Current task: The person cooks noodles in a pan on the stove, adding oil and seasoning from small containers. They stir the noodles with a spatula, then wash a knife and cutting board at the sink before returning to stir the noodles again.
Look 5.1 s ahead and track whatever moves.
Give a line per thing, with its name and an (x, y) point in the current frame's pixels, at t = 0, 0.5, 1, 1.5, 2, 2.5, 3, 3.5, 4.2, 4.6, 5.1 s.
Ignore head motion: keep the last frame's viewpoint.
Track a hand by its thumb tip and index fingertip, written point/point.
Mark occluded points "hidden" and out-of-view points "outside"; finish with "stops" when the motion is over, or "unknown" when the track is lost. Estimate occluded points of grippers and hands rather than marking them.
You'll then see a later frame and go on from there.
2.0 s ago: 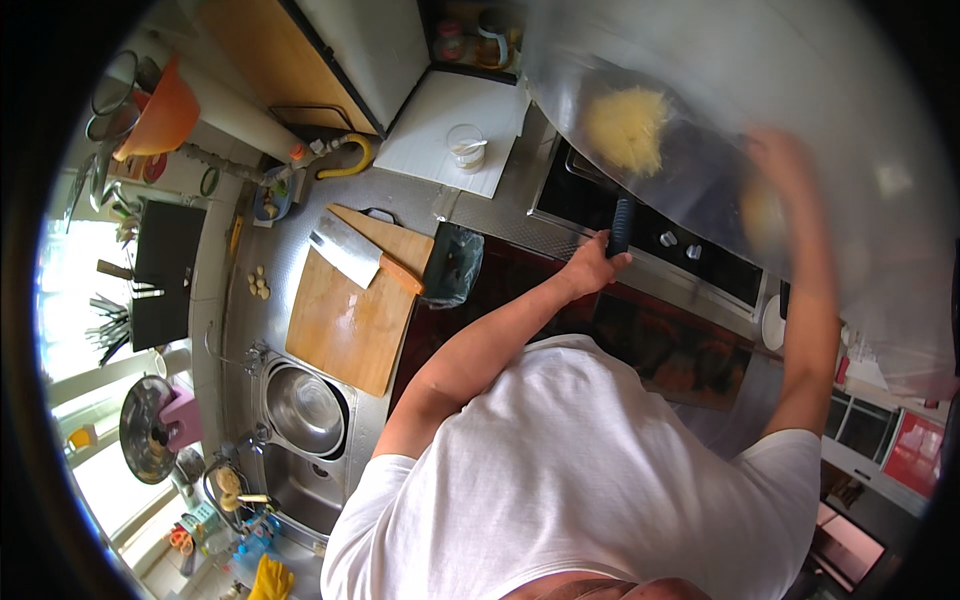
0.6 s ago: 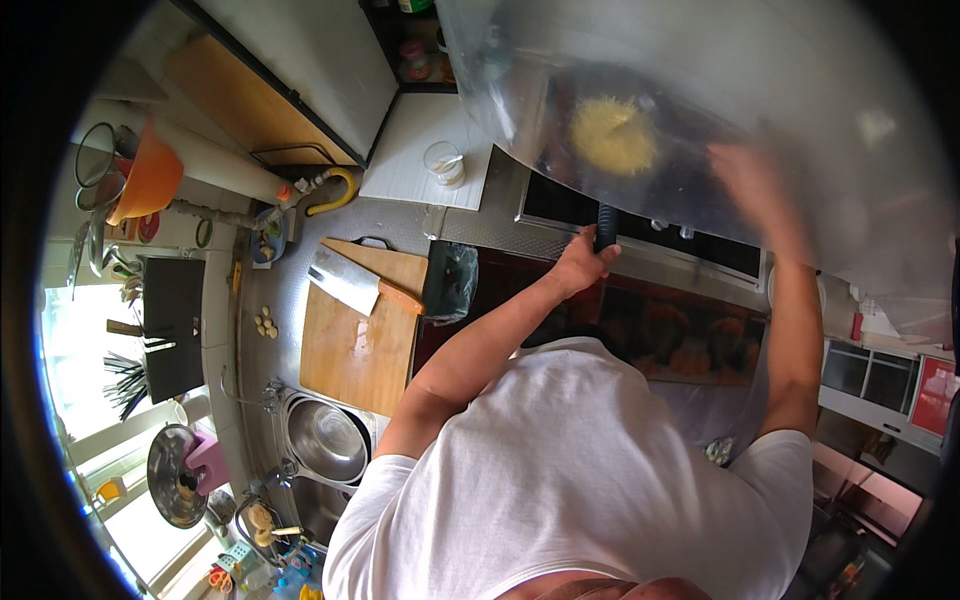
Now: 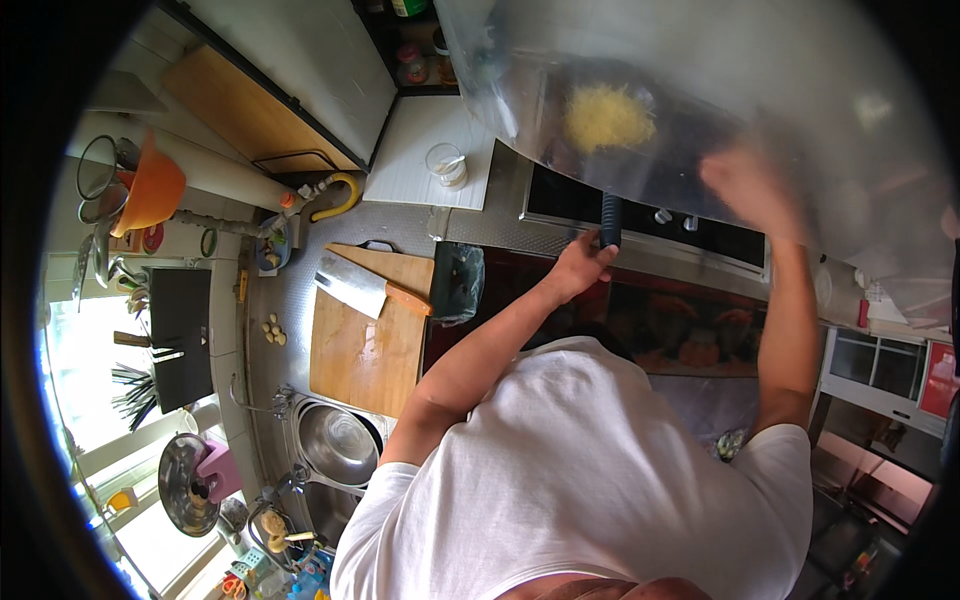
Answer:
metal spatula with brown handle: (672, 132) (652, 114) (662, 143) (648, 168) stops
clear plastic seasoning cup with spoon: (447, 165) (447, 165) (447, 165) (447, 165) (446, 164) (395, 173) (401, 180) stops
cleaver with orange handle: (365, 288) (365, 288) (365, 288) (365, 288) (365, 288) (365, 288) (365, 288) (365, 288) (352, 290) (336, 346) (354, 544)
left hand: (615, 250)/(600, 235) (565, 282)/(563, 275) (521, 305)/(521, 299) (492, 246)/(461, 235) (464, 173)/(427, 165) (414, 181)/(376, 173) (518, 306)/(510, 291) (570, 392)/(556, 378) (423, 281)/(392, 289) (398, 358)/(397, 357) (400, 531)/(404, 532)
right hand: (714, 168)/(718, 178) (674, 125)/(685, 145) (695, 172)/(698, 166) (674, 214)/(688, 201) (693, 279)/(696, 273) (668, 299)/(673, 294) (633, 308)/(637, 298) (636, 362)/(634, 350) (634, 358)/(634, 348) (524, 365)/(522, 353) (306, 467)/(296, 467)

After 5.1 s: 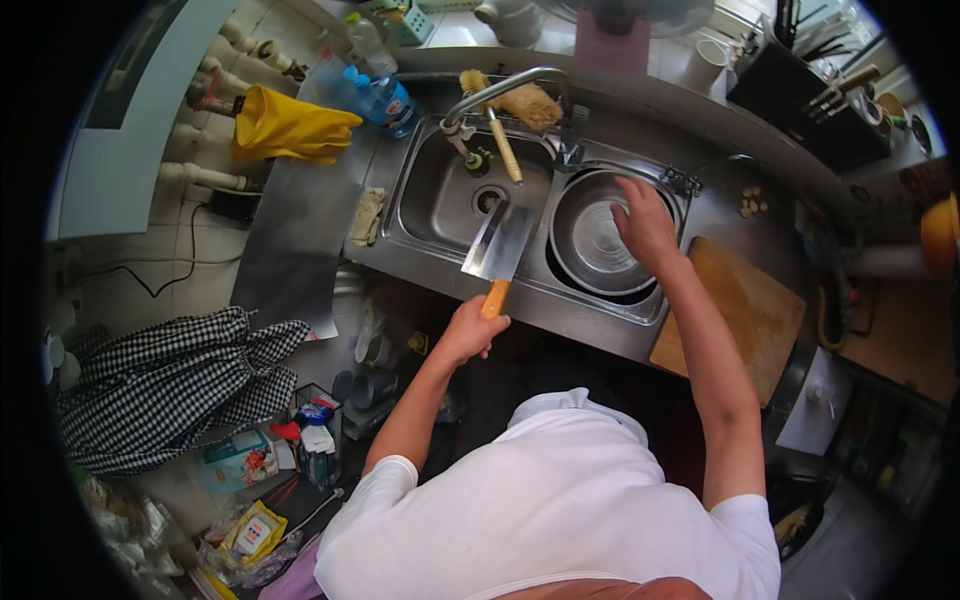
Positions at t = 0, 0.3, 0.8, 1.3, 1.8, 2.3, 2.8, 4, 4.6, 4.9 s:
cleaver with orange handle: (499, 252) (493, 207) (494, 184) (473, 183) (484, 218) (453, 229) (451, 238) (889, 87) (870, 75) (840, 73)
left hand: (510, 318)/(500, 314) (506, 251)/(495, 244) (505, 201)/(505, 214) (462, 205)/(480, 197) (469, 249)/(489, 245) (442, 275)/(432, 258) (380, 301)/(385, 261) unknown
right hand: (623, 207)/(624, 190) (593, 183)/(590, 178) (590, 188)/(589, 185) (590, 186)/(589, 184) (597, 184)/(595, 181) (605, 172)/(601, 170) (642, 250)/(644, 249) (701, 399)/(705, 395) (694, 396)/(699, 394) (689, 399)/(694, 396)

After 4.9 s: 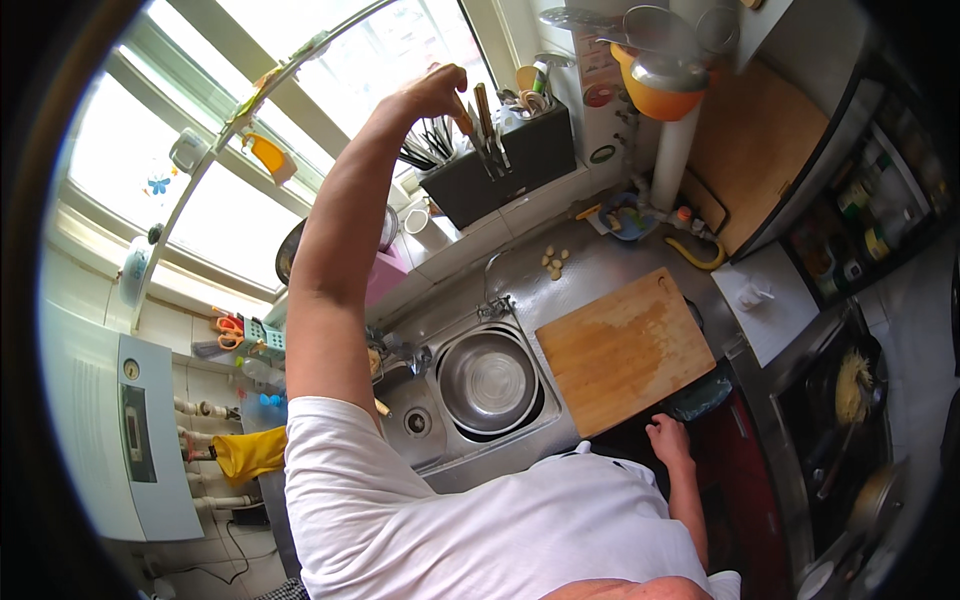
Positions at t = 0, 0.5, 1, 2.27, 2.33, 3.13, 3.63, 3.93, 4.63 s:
wooden cutting board with black handle: (624, 351) (624, 351) (624, 351) (547, 391) (532, 400) (463, 456) (414, 444) (416, 434) (405, 418)
curved chrome faucet with lever: (384, 351) (384, 351) (384, 351) (384, 351) (384, 351) (384, 351) (384, 351) (384, 351) (346, 359)
left hand: (459, 110)/(461, 88) (470, 127)/(473, 99) (502, 150)/(496, 110) (496, 462)/(506, 444) (495, 479)/(503, 457) (486, 483)/(481, 467) (413, 473)/(411, 462) (407, 468)/(409, 456) (382, 442)/(387, 433)
right hand: (649, 426)/(655, 419) (647, 430)/(653, 422) (662, 415)/(669, 408) (660, 397)/(649, 395) (634, 403)/(625, 399) (523, 457)/(521, 452) (442, 440)/(456, 444) (439, 371)/(438, 362) (436, 363)/(437, 361)

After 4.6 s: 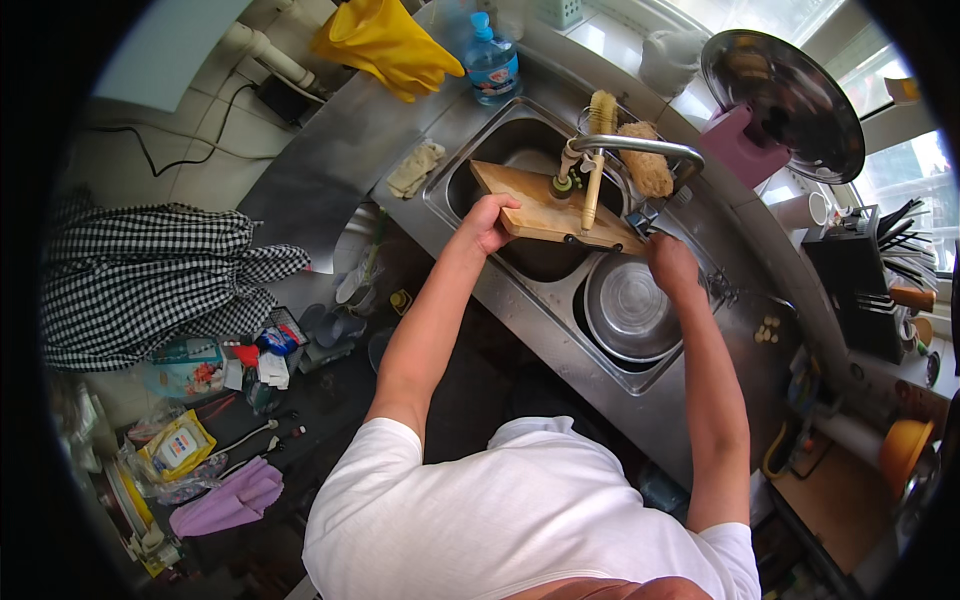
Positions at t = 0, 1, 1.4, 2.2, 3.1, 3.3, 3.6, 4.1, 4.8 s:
wooden cutting board with black handle: (552, 210) (532, 213) (550, 231) (554, 248) (574, 284) (582, 300) (589, 311) (674, 422) (812, 545)
left hand: (515, 202)/(525, 198) (512, 218)/(523, 209) (505, 238)/(517, 228) (496, 261)/(514, 251) (524, 313)/(539, 298) (545, 336)/(560, 318) (504, 321)/(525, 321) (558, 397)/(567, 408) (634, 426)/(637, 428)
right hand: (652, 242)/(651, 238) (566, 181)/(566, 185) (646, 241)/(652, 230) (642, 238)/(652, 241) (649, 315)/(618, 312) (601, 338)/(598, 324) (607, 360)/(604, 355) (691, 491)/(691, 470) (816, 578)/(812, 576)

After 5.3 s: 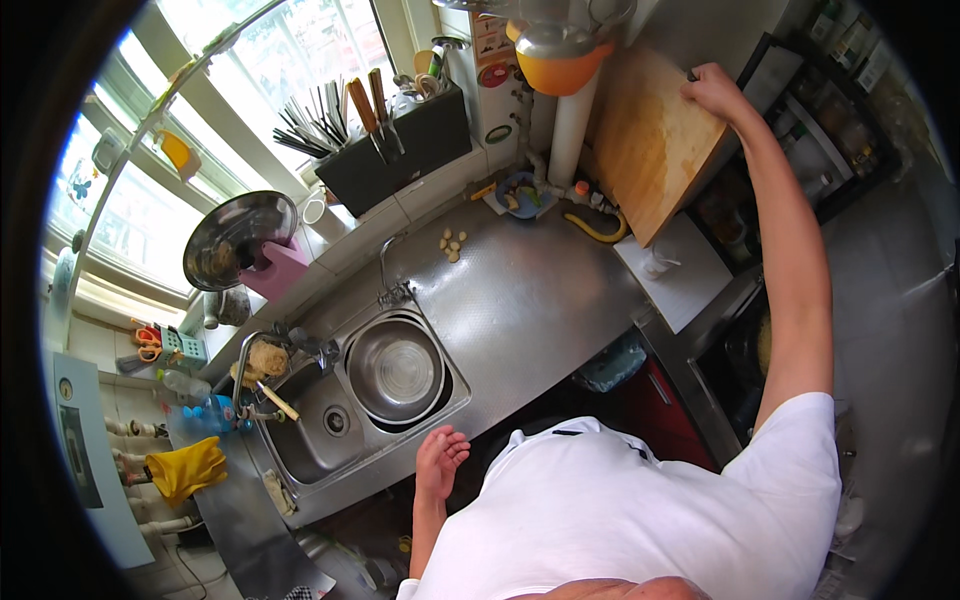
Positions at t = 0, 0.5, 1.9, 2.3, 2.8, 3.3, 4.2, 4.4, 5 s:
black frying pan with noodles: (762, 345) (762, 345) (762, 345) (781, 349) stops
metal spatula with brown handle: hidden hidden (778, 389) (795, 403) (783, 386) (786, 385) (810, 353) (809, 355) (806, 398)
wooden cutting board with black handle: (654, 142) (640, 138) (632, 146) stops
left hand: (441, 436)/(450, 429) (430, 433)/(440, 427) (655, 403)/(650, 394) (749, 407)/(739, 407) (748, 401)/(738, 406) (742, 405)/(734, 407) (743, 395)/(735, 403) stops
right hand: (682, 91)/(695, 93) (658, 86)/(661, 80) (761, 426)/(781, 420) (795, 447)/(803, 434) (782, 422)/(789, 413) (789, 415)/(792, 408) (836, 359)/(838, 369) (827, 365)/(828, 367) (820, 429)/(819, 428)

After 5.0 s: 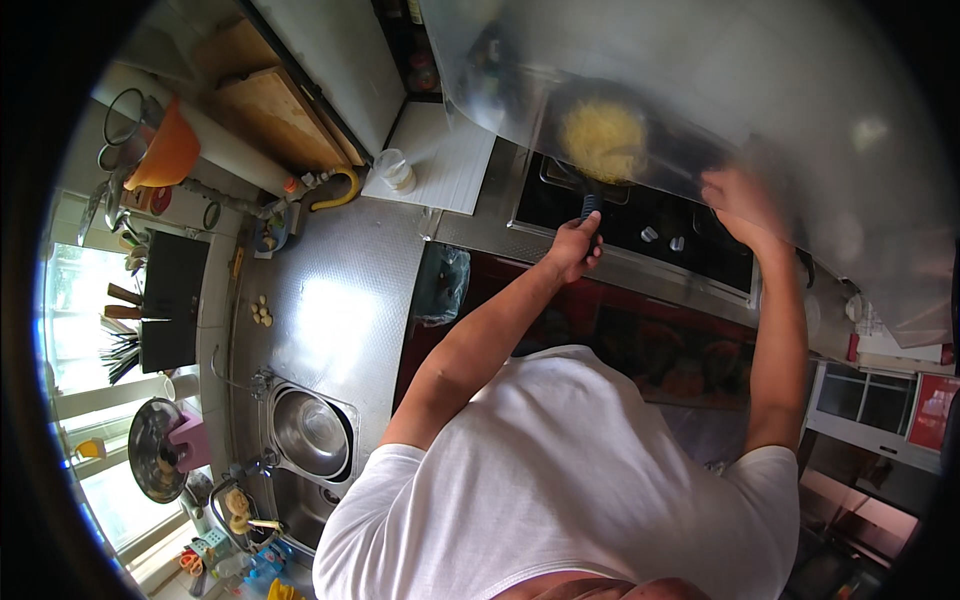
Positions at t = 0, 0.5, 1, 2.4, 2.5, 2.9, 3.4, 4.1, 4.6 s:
metal spatula with brown handle: (667, 165) (642, 169) (675, 126) (642, 158) (635, 146) (628, 160) (635, 154) (671, 146) (657, 120)
right hand: (707, 191)/(708, 189) (675, 182)/(682, 190) (713, 114)/(714, 117) (690, 176)/(692, 166) (684, 173)/(686, 165) (675, 173)/(679, 178) (694, 177)/(687, 163) (720, 148)/(720, 154) (708, 107)/(712, 112)

